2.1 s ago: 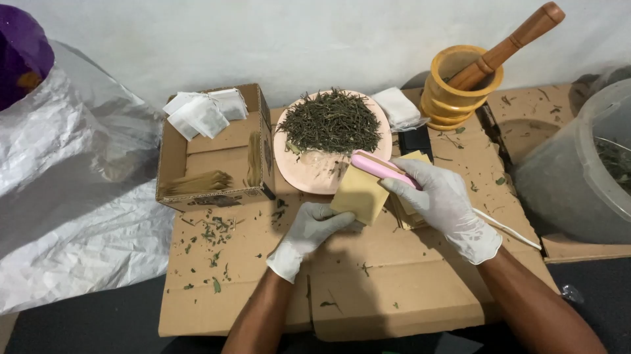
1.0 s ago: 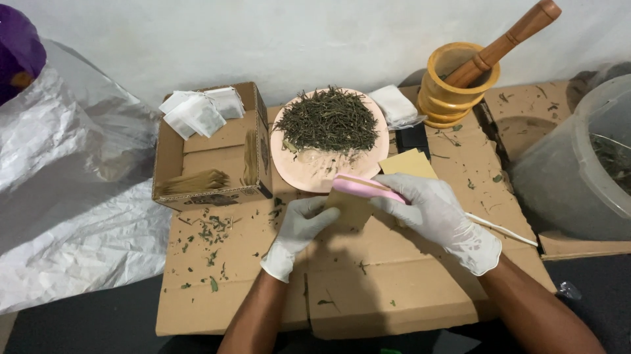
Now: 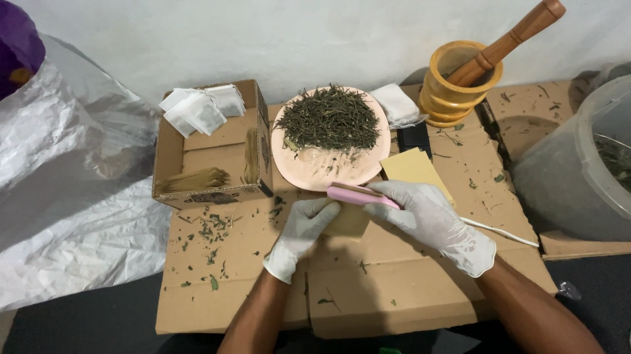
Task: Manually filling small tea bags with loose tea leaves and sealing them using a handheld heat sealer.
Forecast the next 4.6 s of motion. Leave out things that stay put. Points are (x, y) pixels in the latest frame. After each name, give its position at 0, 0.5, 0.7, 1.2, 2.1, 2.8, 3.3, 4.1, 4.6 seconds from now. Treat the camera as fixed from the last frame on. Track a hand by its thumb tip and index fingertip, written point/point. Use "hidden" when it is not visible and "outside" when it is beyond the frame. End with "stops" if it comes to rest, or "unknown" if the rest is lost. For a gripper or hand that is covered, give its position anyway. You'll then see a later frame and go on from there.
pink handheld heat sealer: (377, 199) (377, 199) (377, 198) (377, 198) (378, 198) (410, 171) (464, 146) (473, 173) (465, 172)
brown kraft paper pouch: (348, 215) (348, 217) (349, 216) (349, 214) (349, 216) (344, 204) stops
left hand: (342, 205)/(350, 211) (339, 204)/(345, 220) (338, 204)/(342, 221) (342, 200)/(348, 219) (339, 199)/(349, 208) (332, 193)/(343, 208) (325, 195)/(336, 198) (327, 196)/(334, 211) (327, 195)/(332, 214)
right hand: (368, 208)/(365, 188) (367, 209)/(363, 188) (366, 208)/(363, 189) (367, 207)/(364, 189) (366, 209)/(361, 189) (395, 182)/(397, 158) (453, 154)/(459, 127) (455, 172)/(476, 164) (447, 176)/(475, 180)

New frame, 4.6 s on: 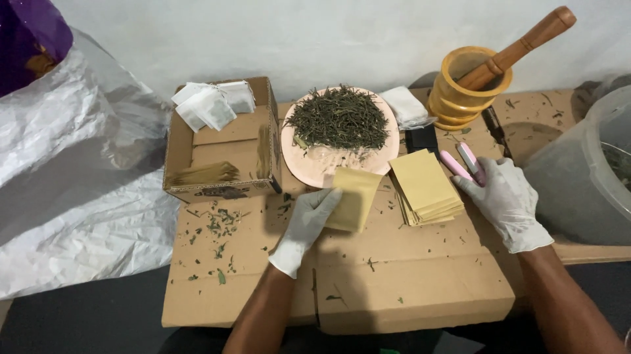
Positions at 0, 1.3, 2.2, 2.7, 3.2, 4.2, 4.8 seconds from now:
brown kraft paper pouch: (352, 200) (192, 132) (261, 149) (265, 150) (267, 150) (261, 151) (261, 151)
left hand: (340, 191)/(344, 210) (178, 128)/(182, 128) (250, 132)/(243, 129) (257, 138)/(247, 135) (260, 131)/(250, 138) (251, 120)/(245, 118) (212, 104)/(207, 108)
right hand: (455, 177)/(482, 182) (302, 228)/(306, 222) stops

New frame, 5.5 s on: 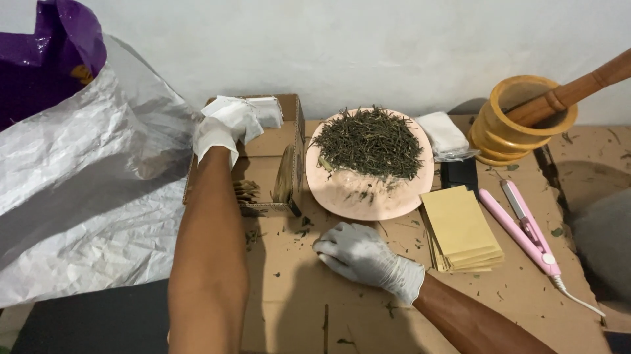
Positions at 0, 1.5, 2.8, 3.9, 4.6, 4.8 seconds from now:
white filled tea bag: (248, 123) (242, 112) (367, 194) (392, 220) (372, 222) (368, 222)
left hand: (235, 135)/(220, 128) (251, 125)/(244, 132) (372, 212)/(356, 209) (353, 226)/(345, 257) (362, 227)/(353, 186) (359, 226)/(352, 190)
right hand: (320, 256)/(323, 251) (322, 259)/(323, 251) (384, 184)/(373, 179) (383, 204)/(373, 188) (366, 214)/(360, 183) (362, 211)/(362, 198)

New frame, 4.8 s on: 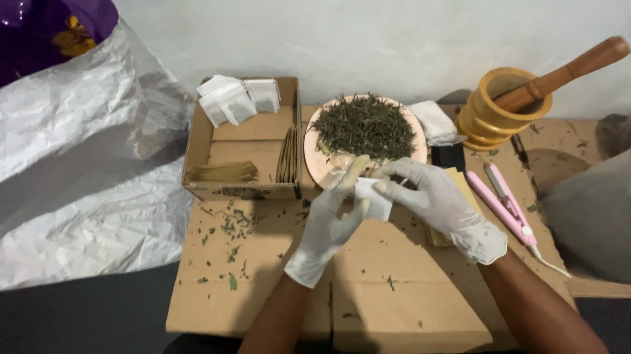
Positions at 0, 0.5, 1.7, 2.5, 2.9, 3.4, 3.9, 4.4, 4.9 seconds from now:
pink handheld heat sealer: (501, 205) (501, 205) (501, 205) (501, 205) (501, 205) (501, 205) (501, 205) (502, 202) (542, 197)
left hand: (367, 202)/(362, 167) (374, 209)/(368, 176) (378, 201)/(376, 169) (373, 202)/(368, 167) (369, 199)/(362, 160) (369, 201)/(360, 163) (368, 200)/(353, 158) (363, 201)/(352, 161) (366, 203)/(357, 162)
right hand: (371, 186)/(370, 174) (367, 194)/(372, 193) (376, 195)/(378, 187) (375, 195)/(372, 190) (382, 191)/(380, 176) (448, 171)/(446, 150) (506, 197)/(531, 173) (488, 209)/(513, 209) (531, 205)/(546, 187)

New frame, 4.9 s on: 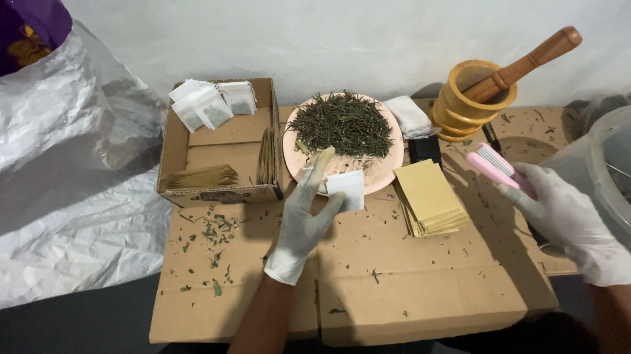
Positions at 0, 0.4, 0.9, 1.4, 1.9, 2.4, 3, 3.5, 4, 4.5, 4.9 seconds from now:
pink handheld heat sealer: (510, 178) (490, 190) (419, 201) (409, 203) (406, 204) (404, 204) (404, 202) (403, 203) (401, 206) (398, 204) (396, 202)
white filled tea bag: (345, 191) (359, 200) (377, 209) (382, 205) (382, 207) (381, 207) (379, 209) (375, 202) (374, 203) (373, 203) hidden
left hand: (342, 194)/(328, 154) (354, 205)/(341, 159) (367, 216)/(361, 182) (380, 212)/(374, 164) (374, 215)/(371, 173) (374, 215)/(372, 174) (373, 214)/(370, 175) (375, 218)/(369, 174) (373, 217)/(370, 187) stops
right hand: (501, 186)/(514, 168) (493, 209)/(482, 185) (415, 217)/(404, 190) (399, 217)/(392, 193) (396, 216)/(389, 195) (395, 215)/(389, 198) (394, 214)/(387, 198) (395, 213)/(388, 195) (395, 215)/(385, 194) stops

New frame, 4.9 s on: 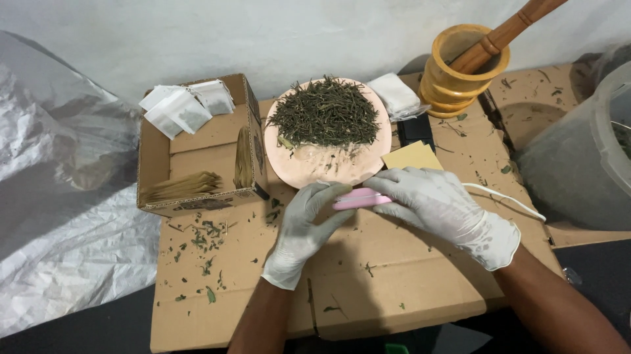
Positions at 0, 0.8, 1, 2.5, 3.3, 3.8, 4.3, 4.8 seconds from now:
left hand: (356, 212)/(349, 184) (354, 211)/(345, 181) (353, 209)/(342, 179) (361, 198)/(367, 189) (353, 205)/(343, 172) (357, 207)/(352, 187) (353, 198)/(353, 190) (351, 201)/(352, 193)

